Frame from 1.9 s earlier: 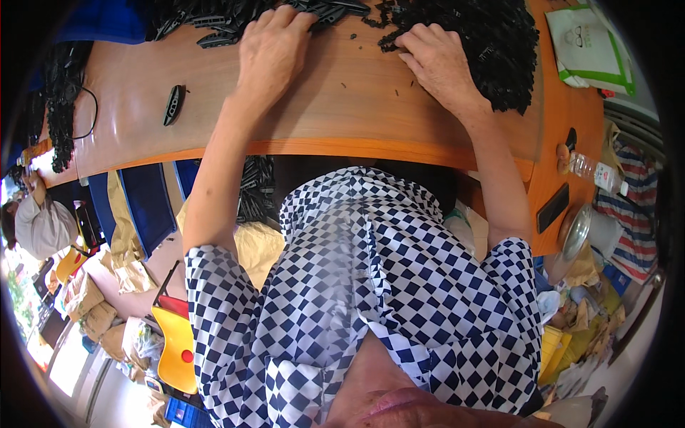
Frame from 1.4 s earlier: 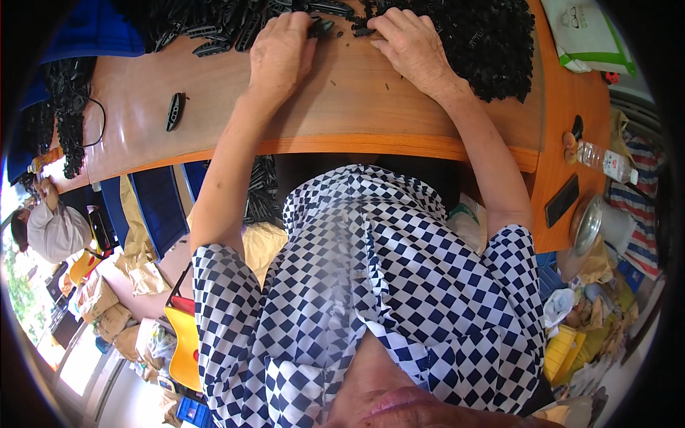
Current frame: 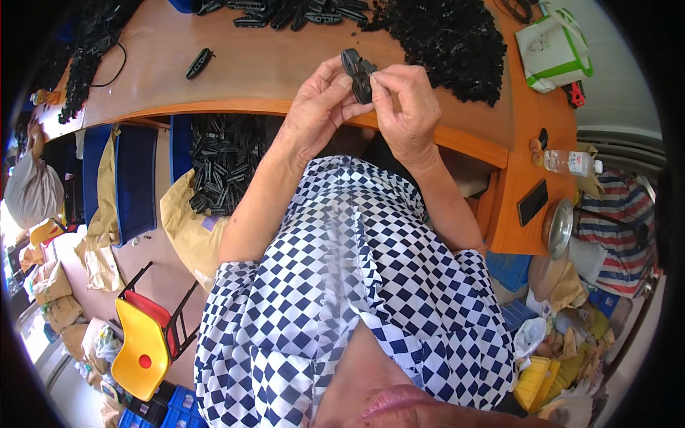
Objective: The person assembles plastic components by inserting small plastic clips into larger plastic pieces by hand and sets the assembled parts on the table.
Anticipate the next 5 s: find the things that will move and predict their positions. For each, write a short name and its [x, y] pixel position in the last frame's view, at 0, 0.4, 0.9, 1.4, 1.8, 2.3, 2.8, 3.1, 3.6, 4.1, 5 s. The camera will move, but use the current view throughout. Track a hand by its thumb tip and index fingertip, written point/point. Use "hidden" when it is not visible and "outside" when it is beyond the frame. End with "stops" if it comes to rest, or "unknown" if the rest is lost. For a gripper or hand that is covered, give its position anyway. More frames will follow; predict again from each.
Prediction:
black oblong plastic piece: [355, 75] [353, 94] [349, 96] [361, 81] [326, 90] [298, 76] stops
black oblong plastic piece: hidden hidden hidden [332, 23] [332, 23] [337, 32] [366, 40] [374, 43] [367, 53] [360, 60] [299, 49]
left hand: [347, 72]/[357, 58] [360, 77]/[368, 57] [367, 109]/[364, 74] [352, 119]/[351, 86] [305, 129]/[318, 102] [316, 43]/[321, 33] [352, 54]/[355, 44] [360, 58]/[363, 47] [366, 80]/[364, 59] [363, 101]/[358, 60] [292, 53]/[289, 36]
right hand: [375, 80]/[380, 76] [374, 85]/[377, 84] [364, 96]/[369, 82] [358, 106]/[357, 89] [384, 60]/[383, 51] [385, 54]/[386, 47] [389, 53]/[386, 50] [380, 59]/[377, 56] [369, 72]/[369, 70] [356, 87]/[355, 68] [375, 58]/[379, 53]

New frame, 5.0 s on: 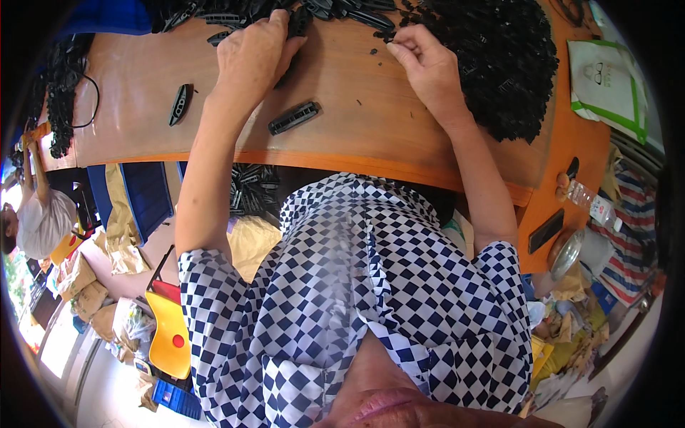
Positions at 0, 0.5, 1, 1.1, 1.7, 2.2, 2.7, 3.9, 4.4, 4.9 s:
black oblong plastic piece: [299, 21] [304, 13] [371, 49] [377, 54] [372, 68] [364, 85] [172, 85] stops
black oblong plastic piece: hidden hidden hidden hidden hidden hidden [346, 24] [406, 52] [399, 62] [393, 76]
small black plastic clip: [385, 36] [404, 50] [391, 52] [390, 53] hidden hidden hidden hidden hidden hidden
small black plastic clip: hidden hidden hidden hidden hidden hidden [389, 29] [405, 48] hidden hidden
left hand: [291, 45]/[285, 26] [299, 23]/[290, 15] [359, 56]/[369, 30] [364, 59]/[372, 32] [378, 90]/[373, 52] [368, 99]/[369, 61] [329, 24]/[330, 18] [398, 65]/[388, 28] [395, 80]/[385, 41] [397, 95]/[394, 54]
right hand: [392, 49]/[396, 43] [416, 56]/[408, 53] [400, 56]/[393, 49] [398, 58]/[392, 51] [382, 71]/[382, 55] [375, 77]/[373, 62] [398, 33]/[399, 27] [408, 55]/[406, 50] [395, 62]/[398, 44] [398, 76]/[392, 62]

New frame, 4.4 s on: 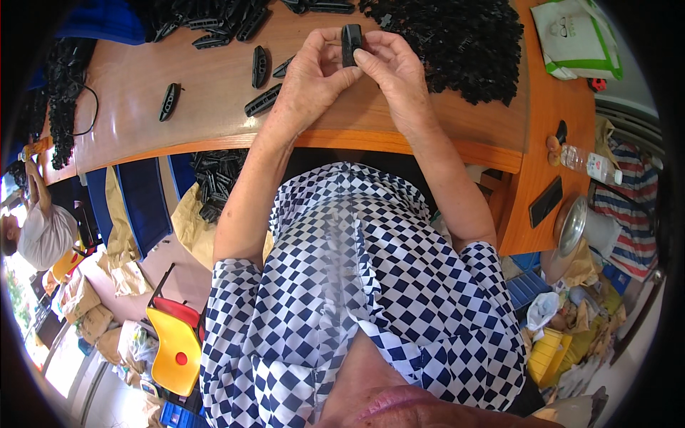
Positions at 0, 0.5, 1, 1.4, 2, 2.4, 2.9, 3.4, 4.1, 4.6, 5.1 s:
black oblong plastic piece: [263, 101] [263, 101] [173, 157] [157, 123] stops
black oblong plastic piece: [351, 45] [351, 61] [188, 99] [180, 96] [169, 94] stops
black oblong plastic piece: hidden hidden [190, 64] [202, 53] [213, 61] [311, 61] [349, 69] [338, 63] [322, 74] [265, 72] [261, 76]
black oblong plastic piece: hidden hidden hidden hidden hidden hidden hidden hidden [245, 30] [245, 30] [267, 20]
small black plastic clip: hidden hidden hidden hidden [367, 3] [381, 30] [363, 59] [350, 60] hidden hidden hidden
left hand: [362, 72]/[349, 37] [366, 86]/[358, 47] [237, 105]/[235, 86] [190, 75]/[191, 56] [208, 60]/[211, 51] [300, 63]/[310, 49] [339, 66]/[350, 52] [337, 67]/[337, 47] [342, 95]/[326, 53] [268, 82]/[270, 59] [265, 38]/[262, 28]
right hand: [358, 53]/[360, 37] [364, 67]/[358, 56] [383, 26]/[378, 19] [394, 25]/[387, 18] [375, 10]/[374, 9] [390, 27]/[382, 26] [370, 58]/[365, 55] [354, 63]/[350, 64] [330, 83]/[327, 66] [364, 56]/[370, 45] [376, 57]/[379, 50]

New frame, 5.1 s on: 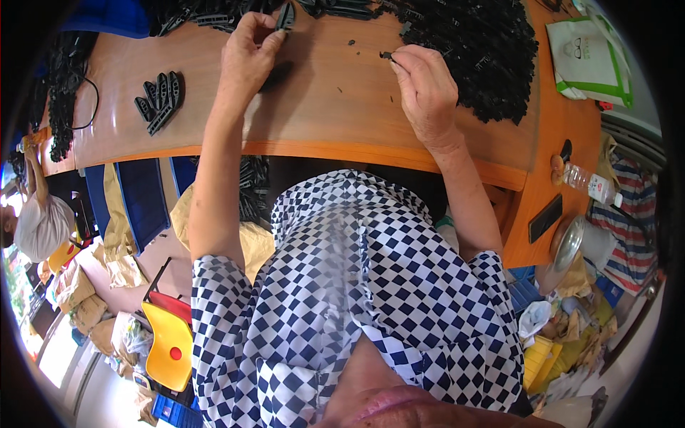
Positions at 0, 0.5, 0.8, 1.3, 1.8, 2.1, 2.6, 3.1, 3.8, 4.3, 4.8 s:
black oblong plastic piece: [285, 18] [373, 72] [380, 79] [375, 75] [385, 69] [383, 59] hidden hidden [274, 74] stops
black oblong plastic piece: hidden hidden hidden hidden hidden hidden hidden [367, 10] [400, 68] [392, 79] [381, 91]
small black plastic clip: [387, 56] [396, 74] [395, 71] hidden hidden hidden hidden hidden hidden hidden hidden
small black plastic clip: hidden hidden hidden hidden hidden hidden hidden [418, 32] [401, 61] hidden hidden
left hand: [279, 36]/[277, 25] [356, 68]/[363, 54] [363, 79]/[367, 59] [368, 84]/[368, 59] [388, 103]/[381, 56] [379, 99]/[377, 58] [328, 42]/[332, 27] [350, 21]/[352, 12] [379, 56]/[391, 43] [377, 66]/[389, 57] [380, 103]/[386, 75]
right hand: [393, 65]/[397, 58] [395, 83]/[403, 80] [391, 83]/[399, 82] [374, 86]/[385, 84] [374, 85]/[372, 66] [371, 81]/[367, 63] [428, 32]/[429, 33] [422, 40]/[416, 38] [405, 68]/[399, 62] [400, 88]/[403, 85] [386, 93]/[386, 85]

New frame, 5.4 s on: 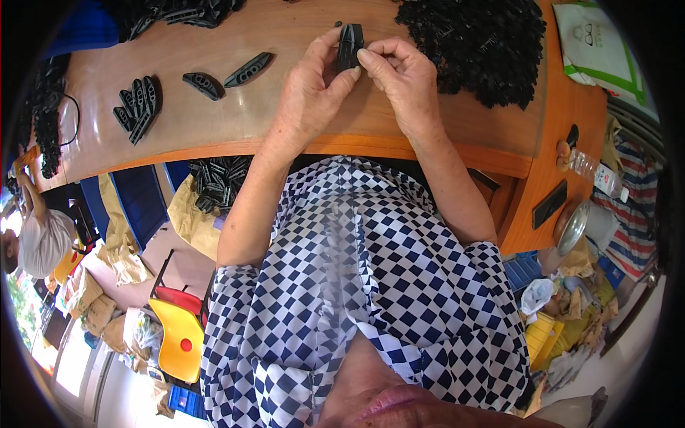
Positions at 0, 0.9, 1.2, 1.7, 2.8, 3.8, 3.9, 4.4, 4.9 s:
black oblong plastic piece: [349, 48] [287, 56] [258, 83] stops
black oblong plastic piece: hidden hidden hidden hidden [350, 36] [339, 77] [334, 76] [309, 61] [309, 61]
black oblong plastic piece: hidden hidden hidden hidden hidden hidden hidden outside [362, 28]
small black plastic clip: hidden hidden hidden hidden hidden hidden hidden [393, 1] [398, 27]
left hand: [358, 71]/[341, 34] [283, 87]/[294, 41] outside outside [374, 67]/[358, 16] [319, 95]/[346, 42] [311, 87]/[343, 40] outside [345, 22]/[363, 11]
right hand: [360, 57]/[361, 51] [409, 12]/outside [424, 8]/[415, 2] [410, 3]/outside [365, 47]/[366, 40] [385, 7]/outside [385, 1]/outside [405, 15]/[405, 6] [406, 48]/[411, 43]

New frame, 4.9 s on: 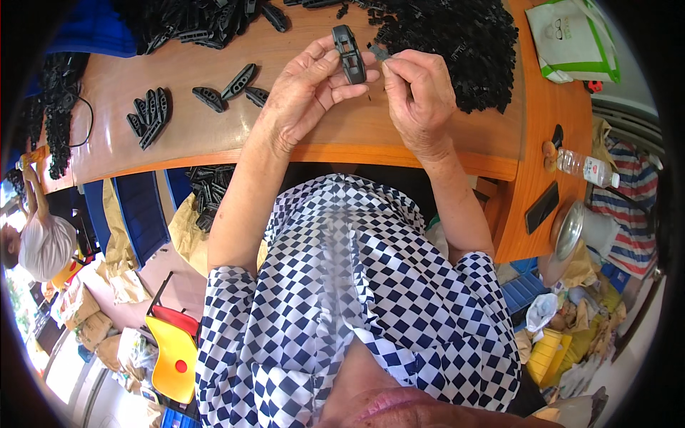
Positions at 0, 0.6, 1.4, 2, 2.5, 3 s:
black oblong plastic piece: [349, 55] [364, 61] [351, 66] hidden hidden hidden
black oblong plastic piece: hidden hidden hidden hidden [232, 23] [264, 45]
small black plastic clip: hidden hidden hidden hidden [317, 17] [302, 50]
left hand: [334, 49]/[350, 40] [358, 67]/[362, 48] [363, 91]/[355, 49] [278, 51]/[263, 37] [243, 52]/[224, 24] [278, 69]/[258, 42]
right hand: [387, 70]/[390, 64] [374, 75]/[379, 71] [349, 74]/[349, 59] [310, 30]/[320, 20] [316, 26]/[317, 16] [294, 55]/[297, 43]

